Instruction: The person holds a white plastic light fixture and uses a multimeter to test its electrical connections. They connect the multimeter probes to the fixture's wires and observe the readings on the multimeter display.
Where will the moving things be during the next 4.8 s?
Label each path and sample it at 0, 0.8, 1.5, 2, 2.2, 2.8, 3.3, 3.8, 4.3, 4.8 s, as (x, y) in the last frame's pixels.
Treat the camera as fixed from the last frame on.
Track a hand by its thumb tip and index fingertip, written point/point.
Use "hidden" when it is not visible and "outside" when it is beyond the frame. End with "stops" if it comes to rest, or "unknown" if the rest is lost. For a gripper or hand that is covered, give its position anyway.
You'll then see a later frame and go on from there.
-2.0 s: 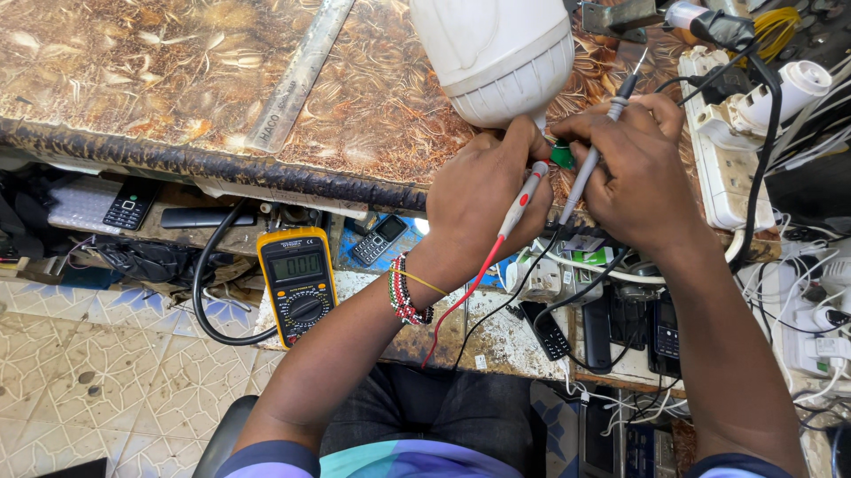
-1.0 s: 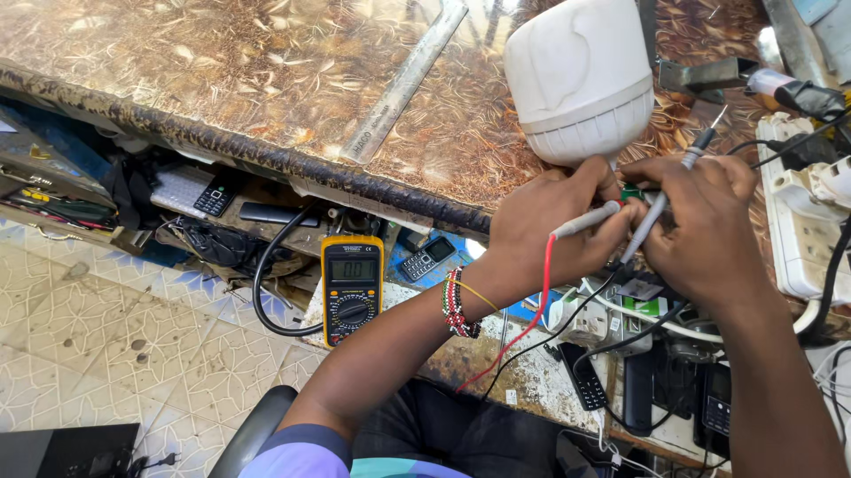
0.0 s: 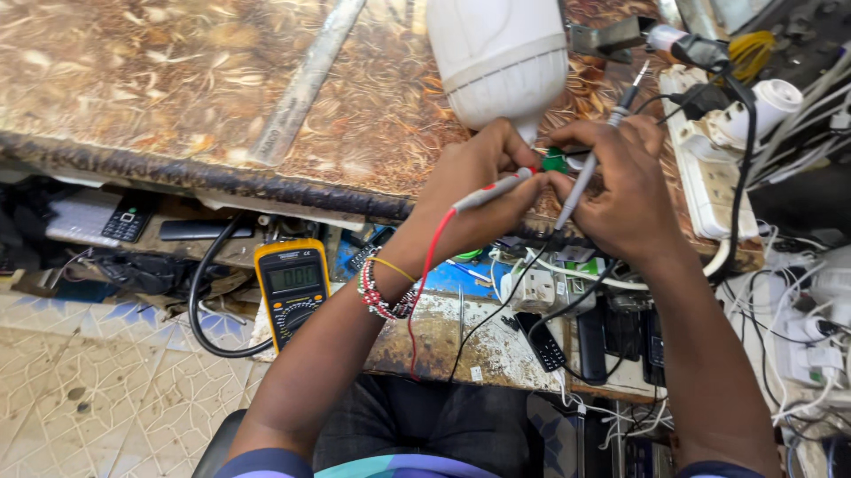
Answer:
large white LED bulb: (499, 53) (508, 47) (503, 50) (498, 52) (498, 52) (498, 50) (499, 52) (492, 56) (526, 40) (522, 42)
grey multimeter probe with red tip and lead: (493, 190) (491, 187) (500, 195) (501, 199) (498, 202) (493, 198) (493, 195) (481, 173) (480, 161) (481, 157)
right hand: (547, 178)/(557, 136) (548, 177)/(555, 144) (550, 179)/(551, 145) (568, 167)/(553, 138) (573, 176)/(553, 141) (580, 165)/(551, 147) (546, 178)/(561, 150) stops

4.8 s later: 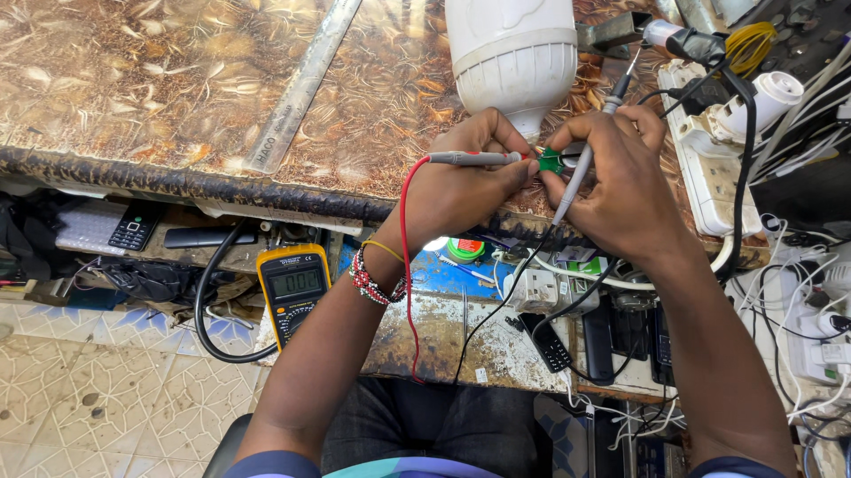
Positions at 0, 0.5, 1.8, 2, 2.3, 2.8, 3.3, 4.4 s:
grey multimeter probe with red tip and lead: (476, 158) (480, 157) (484, 166) (486, 168) stops
grey multimeter probe with black tip and lead: (589, 153) (588, 154) (633, 213) stops
right hand: (542, 178)/(559, 146) (549, 175)/(557, 145) (597, 171)/(589, 174) stops

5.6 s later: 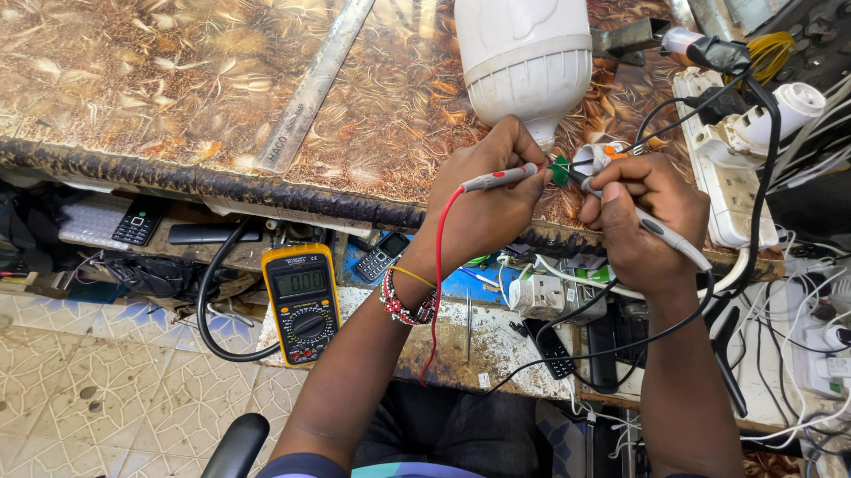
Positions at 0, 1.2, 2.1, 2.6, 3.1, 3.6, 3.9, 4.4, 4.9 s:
large white LED bulb: (525, 48) (525, 48) (525, 48) (525, 48) (517, 63) (511, 64) (504, 66) (502, 68) (498, 75)
grey multimeter probe with red tip and lead: (500, 178) (506, 179) (506, 181) (506, 182) (505, 183) (491, 188) (486, 190) (483, 191) (481, 193)
left hand: (544, 176)/(531, 168) (538, 177)/(529, 165) (542, 178)/(528, 165) (542, 180)/(528, 168) (538, 179)/(525, 168) stops
right hand: (609, 180)/(597, 183) (605, 179)/(598, 180) (606, 178)/(599, 182) (613, 177)/(602, 181) (616, 175)/(605, 178) (617, 175)/(606, 178) (616, 175)/(605, 178) (616, 175)/(605, 179) (622, 172)/(617, 171)

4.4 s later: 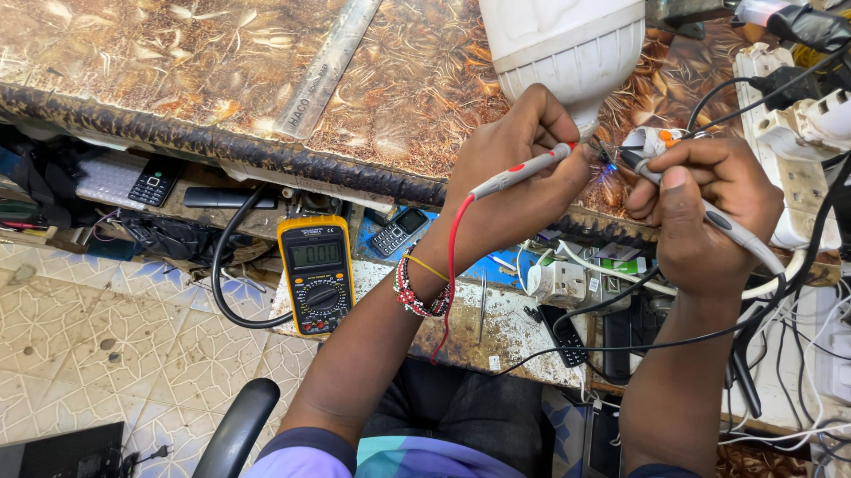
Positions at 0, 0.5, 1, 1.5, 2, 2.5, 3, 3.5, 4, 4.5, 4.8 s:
large white LED bulb: (564, 29) (558, 38) (558, 40) (562, 33) (565, 39) (558, 12) (556, 4) (572, 12) (635, 5) (643, 10) (608, 12)
grey multimeter probe with black tip and lead: (706, 212) (714, 209) (710, 200) (655, 163) (666, 162) stops
left hand: (581, 153)/(559, 148) (586, 156)/(567, 149) (596, 156)/(576, 148) (597, 149)/(572, 140) (599, 150)/(573, 140) (593, 154)/(572, 140) (597, 155)/(575, 142) (596, 153)/(576, 136) (589, 143)/(567, 130) (595, 154)/(575, 140) (593, 154)/(574, 139)
right hand: (672, 162)/(656, 165) (680, 159)/(672, 157) (671, 154)/(663, 145) (603, 154)/(617, 122) (630, 145)/(633, 117) (619, 152)/(635, 111) (621, 151)/(634, 108) (625, 150)/(636, 113) stops

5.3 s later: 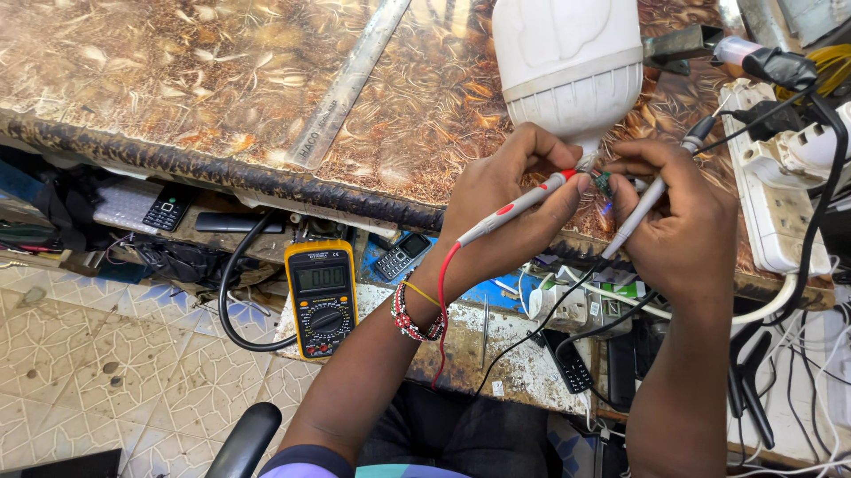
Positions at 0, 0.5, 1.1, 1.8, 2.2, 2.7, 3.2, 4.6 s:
large white LED bulb: (568, 58) (569, 59) (567, 53) (568, 52) (569, 55) (571, 56) (578, 76) (543, 27)
grey multimeter probe with red tip and lead: (515, 207) (517, 207) (524, 211) (514, 218) (511, 217) (522, 220) (520, 224) (538, 157)
grey multimeter probe with black tip and lead: (654, 191) (655, 192) (653, 191) (653, 192) (652, 193) (657, 192) (714, 218) (669, 216)
small green circuit board: (601, 183) (603, 184) (601, 183) (602, 184) (601, 184) (606, 184) (619, 194) (601, 185)
left hand: (582, 184)/(563, 168) (585, 185)/(566, 173) (590, 197)/(572, 180) (563, 199)/(558, 186) (574, 194)/(555, 188) (589, 204)/(569, 189) (615, 227)/(593, 211) (643, 88)/(622, 88)
right hand: (617, 180)/(621, 148) (618, 180)/(622, 148) (620, 179)/(620, 148) (619, 179)/(619, 149) (617, 180)/(620, 148) (622, 175)/(622, 151) (686, 178)/(665, 161) (628, 177)/(623, 173)

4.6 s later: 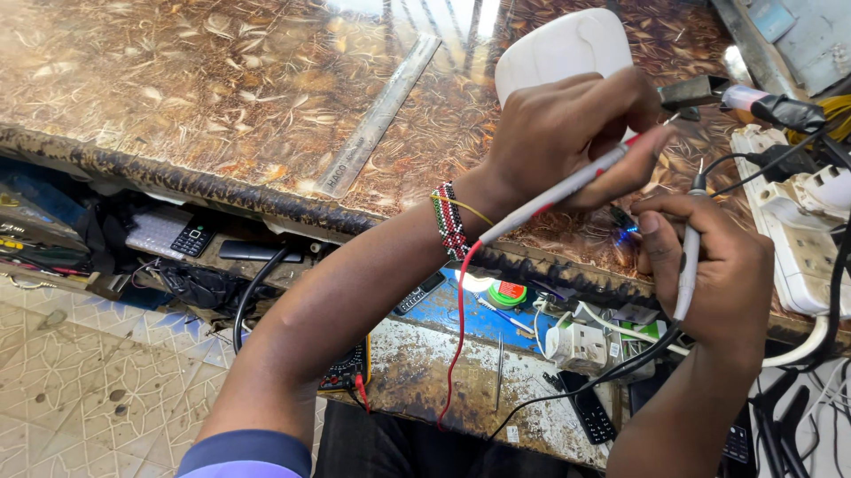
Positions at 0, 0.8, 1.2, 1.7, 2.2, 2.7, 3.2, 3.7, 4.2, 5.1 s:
large white LED bulb: (565, 73) (554, 88) (557, 90) (560, 90) (559, 89) (564, 97) (572, 96) stops
grey multimeter probe with red tip and lead: (561, 190) (572, 164) (573, 164) (573, 166) (573, 166) (576, 169) stops
grey multimeter probe with black tip and lead: (691, 252) (690, 250) (690, 249) (689, 250) (688, 250) (722, 259) (730, 253) (747, 266) (727, 260) (723, 260)
left hand: (661, 127)/(641, 127) (653, 96)/(612, 96) (657, 99)/(615, 98) (650, 99)/(614, 102) (655, 99)/(618, 100) (656, 102)/(618, 104) (663, 104)/(626, 105) stops
right hand: (648, 214)/(643, 210) (646, 209)/(638, 209) (647, 211)/(641, 209) (647, 210)/(640, 209) (648, 211)/(641, 209) (717, 231)/(653, 181) (779, 237)/(657, 189) (810, 237)/(664, 217) (681, 206)/(683, 190) (686, 205)/(671, 193)

